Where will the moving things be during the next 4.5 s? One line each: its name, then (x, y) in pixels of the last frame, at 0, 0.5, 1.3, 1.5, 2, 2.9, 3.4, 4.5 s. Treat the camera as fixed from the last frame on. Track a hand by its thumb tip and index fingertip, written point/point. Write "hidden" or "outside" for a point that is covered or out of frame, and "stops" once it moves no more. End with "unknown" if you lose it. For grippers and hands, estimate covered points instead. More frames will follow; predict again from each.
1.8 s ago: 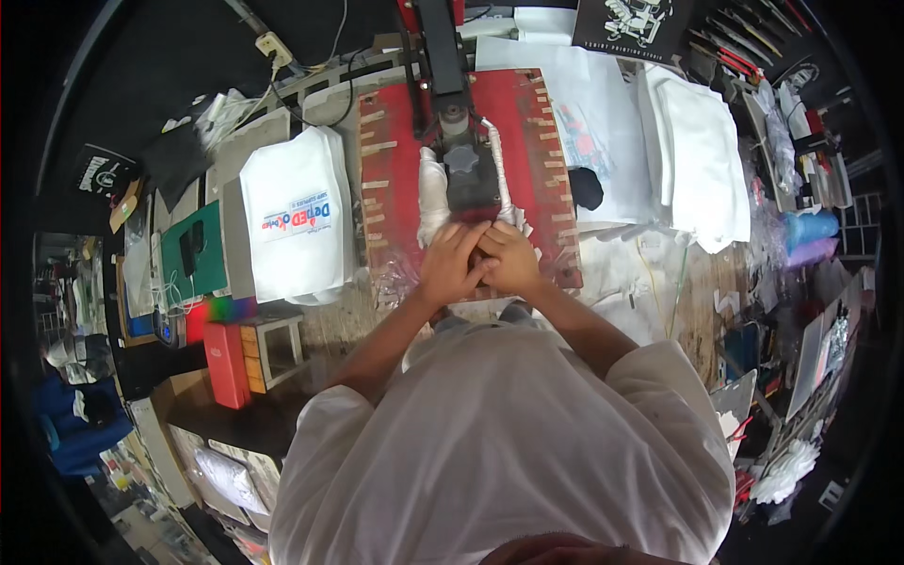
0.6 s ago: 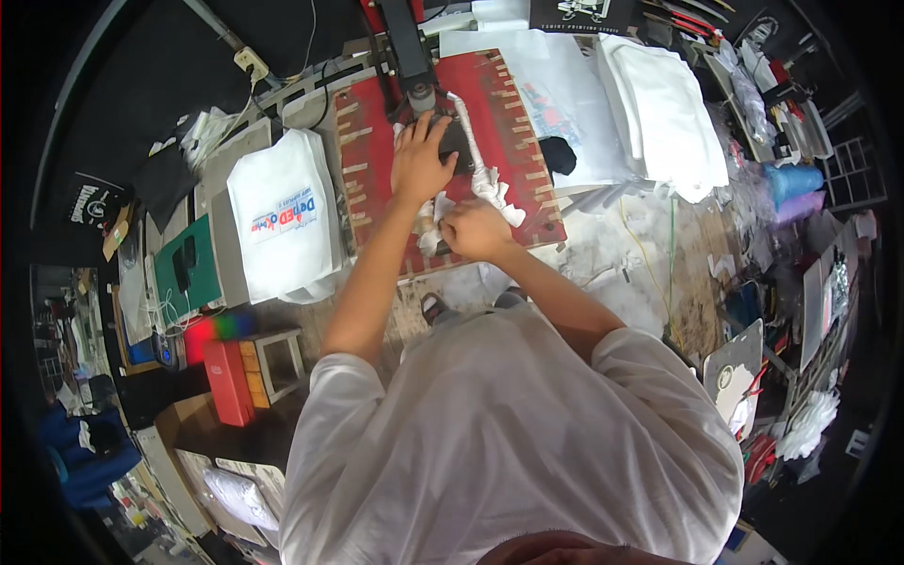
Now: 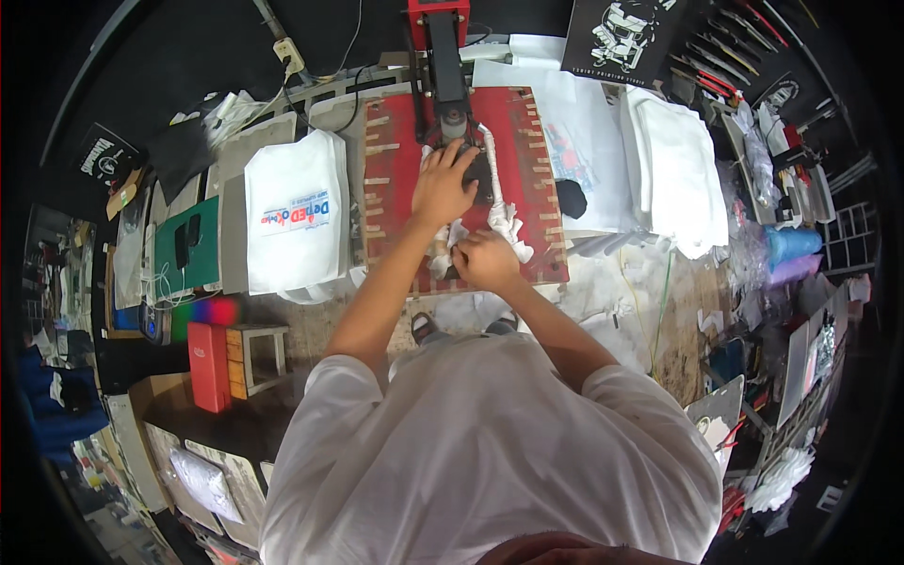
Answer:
red heat press lid with handle: (463, 184) (461, 187) (456, 185) (458, 183) (469, 186) (427, 126) stops
black cloth wad: (571, 199) (571, 199) (571, 199) (571, 199) (571, 199) (566, 198) (569, 206) (404, 246)
left hand: (473, 182)/(474, 149) (476, 183)/(478, 151) (479, 182)/(477, 150) (475, 160)/(441, 125) (457, 149)/(436, 155) (380, 353)/(405, 346) (481, 344)/(480, 323) (465, 321)/(463, 288)
right hand: (458, 253)/(466, 255) (460, 254)/(468, 256) (460, 252)/(468, 256) (458, 253)/(467, 255) (442, 264)/(459, 254) (564, 206)/(579, 184) (565, 215)/(573, 199) (407, 248)/(411, 220)

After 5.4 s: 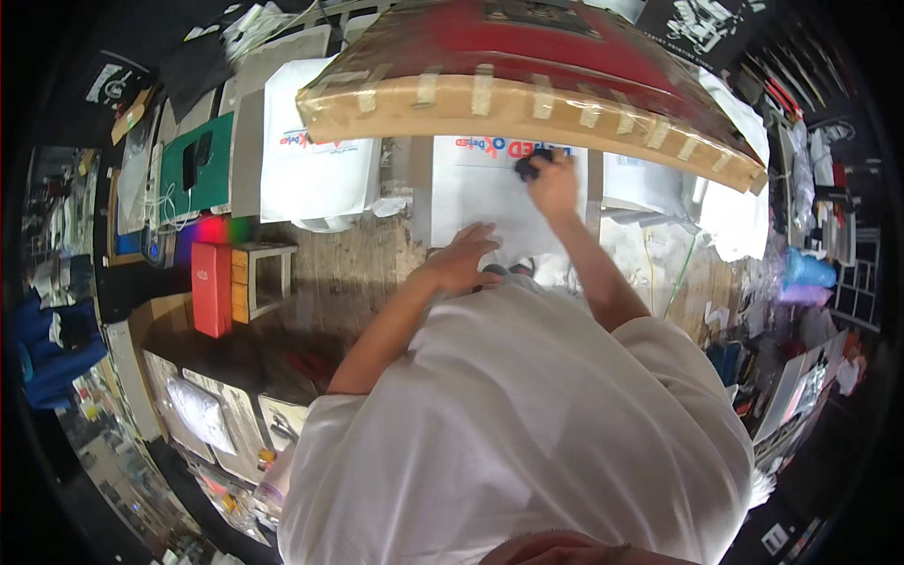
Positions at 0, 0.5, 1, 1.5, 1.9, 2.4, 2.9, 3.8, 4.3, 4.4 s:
black cloth wad: (534, 165) (464, 135) (465, 121) (504, 133) (575, 168) (468, 122) (608, 143) (622, 173) stops
white tote bag: (737, 212) (737, 212) (737, 212) (737, 212) (737, 212) (737, 212) (737, 212) (737, 212) (757, 185) (758, 189)
clear logo transfer film: (508, 151) (508, 151) (508, 151) (508, 151) (508, 151) (517, 144) (568, 152) hidden hidden hidden
left hand: (497, 283)/(496, 243) (500, 277)/(498, 240) (501, 284)/(499, 246) (499, 279)/(501, 240) (482, 229)/(448, 190) (460, 197)/(449, 174) (471, 196)/(445, 173) (511, 251)/(512, 186) (513, 250)/(503, 185) (515, 232)/(502, 182)
right hand: (530, 175)/(530, 162) (465, 142)/(464, 132) (463, 127)/(465, 116) (498, 135)/(497, 132) (566, 166)/(568, 159) (466, 138)/(464, 115) (597, 147)/(612, 135) (653, 174)/(656, 170) (693, 211)/(704, 208) (692, 215)/(700, 211)

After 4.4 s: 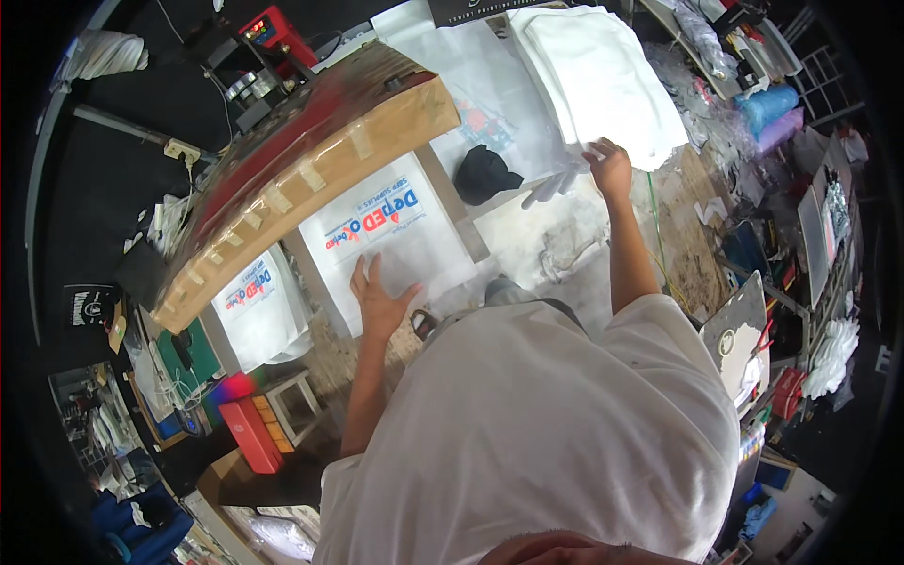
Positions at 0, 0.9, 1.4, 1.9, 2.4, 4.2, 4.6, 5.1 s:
white tote bag: (605, 85) (473, 290) (373, 253) (372, 237) (368, 240) (383, 257) (363, 255) (357, 258)
clear logo transfer film: (480, 120) (480, 120) (480, 120) (480, 120) (480, 120) hidden (372, 200) (368, 209)
left hand: (416, 288)/(378, 256) (478, 273)/(474, 251) (339, 262)/(334, 259) (334, 248)/(324, 254) (331, 253)/(320, 264) (435, 303)/(419, 247) stops
right hand: (586, 154)/(593, 143) (468, 346)/(460, 345) (476, 243)/(480, 241) (464, 233)/(476, 227) (459, 229)/(470, 220) (505, 127)/(514, 119) (401, 201)/(396, 191) (420, 194)/(420, 180)

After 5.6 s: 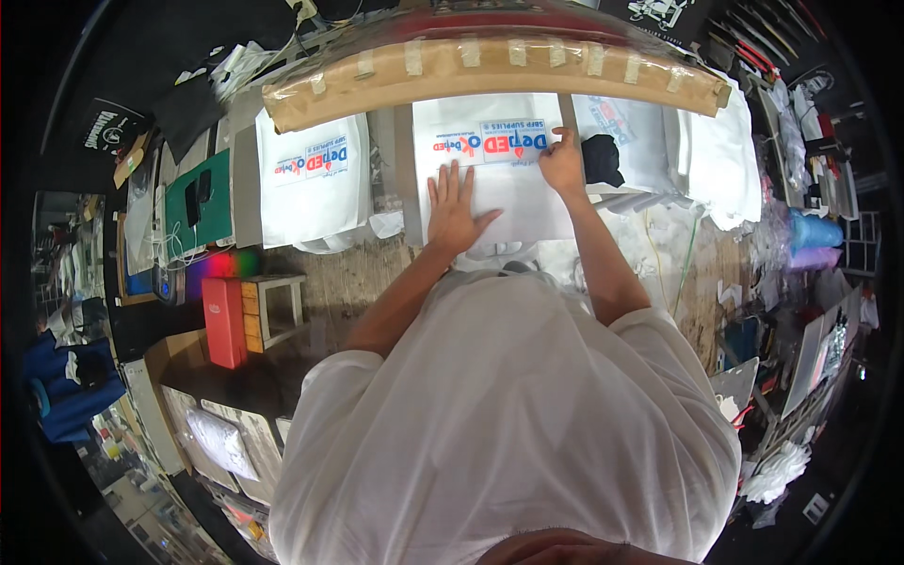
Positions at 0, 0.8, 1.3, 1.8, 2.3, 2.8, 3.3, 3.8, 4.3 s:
red heat press lid with handle: (494, 40) (494, 40) (494, 40) (494, 40) (494, 40) (494, 40) (494, 40) (515, 95) (487, 130)
left hand: (499, 212)/(470, 168) (493, 209)/(467, 169) (493, 209)/(464, 169) (492, 210)/(466, 169) (492, 209)/(466, 169) (492, 209)/(466, 170) (478, 205)/(469, 183) (240, 253)/(293, 129) (524, 226)/(519, 164)

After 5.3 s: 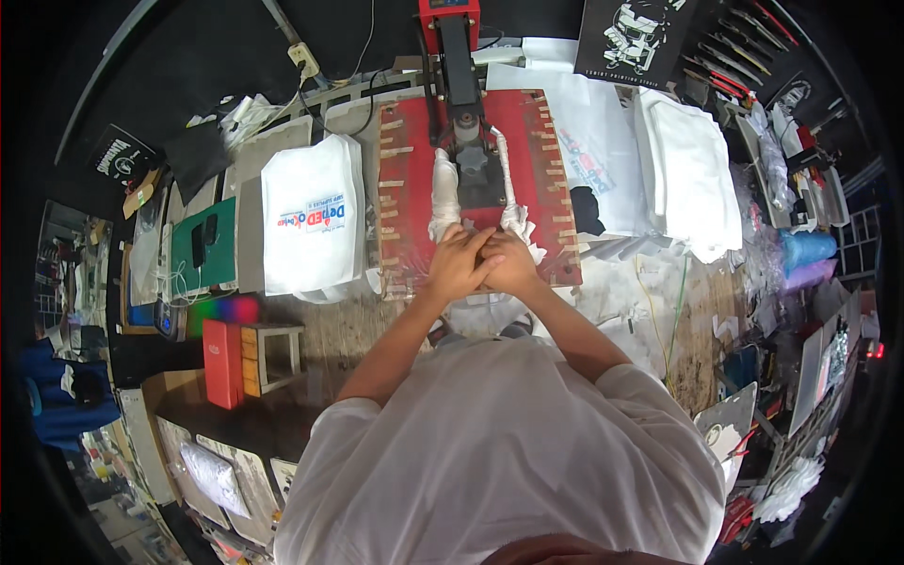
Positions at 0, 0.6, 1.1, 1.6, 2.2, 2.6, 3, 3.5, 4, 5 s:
red heat press lid with handle: (476, 191) (477, 190) (467, 192) (467, 192) (467, 192) (467, 192) (467, 192) (469, 192) (483, 187) (497, 178)
left hand: (501, 259)/(491, 229) (502, 259)/(493, 225) (512, 416)/(545, 325) (455, 250)/(498, 321) (460, 290)/(460, 298) (465, 297)/(470, 303) (443, 271)/(438, 255) (446, 194)/(456, 191) (457, 148)/(440, 158) (385, 311)/(417, 321)
right hand: (478, 267)/(480, 259) (476, 264)/(476, 249) (565, 262)/(531, 343) (496, 369)/(453, 308) (521, 278)/(520, 282) (533, 321)/(523, 323) (508, 258)/(513, 253) (481, 279)/(496, 275) (457, 272)/(465, 260) (622, 191)/(616, 188)

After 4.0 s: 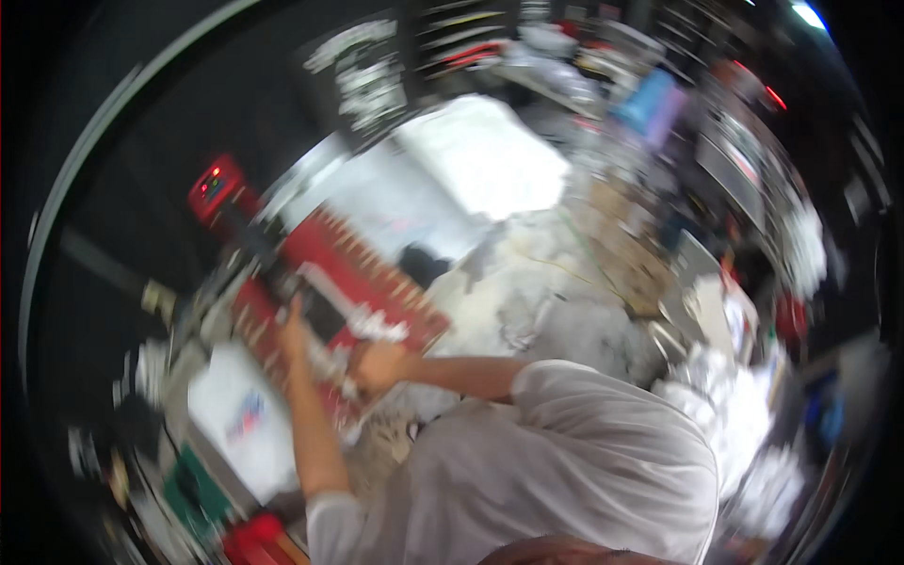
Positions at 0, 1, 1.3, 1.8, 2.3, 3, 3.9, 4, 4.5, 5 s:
red heat press lid with handle: (336, 311) (318, 307) stops
black cloth wad: (422, 264) (422, 264) (412, 267) (472, 343) (424, 329) (365, 310) (362, 284) (345, 296) (311, 335) (314, 336)
left hand: (296, 298)/(295, 312) (323, 453)/(358, 444) (414, 437)/(420, 431) (451, 372)/(445, 357) (391, 397)/(368, 378) (409, 387)/(389, 366) (401, 380)/(380, 363) (400, 380)/(378, 362) (398, 381)/(373, 362) (368, 393)/(356, 398)
right hand: (365, 387)/(363, 374) (434, 224)/(428, 226) (415, 283)/(409, 253) (489, 344)/(459, 331) (376, 342)/(359, 329) (356, 320)/(350, 309) (360, 283)/(354, 270) (344, 303)/(338, 290) (309, 342)/(297, 332) (313, 345)/(299, 329)

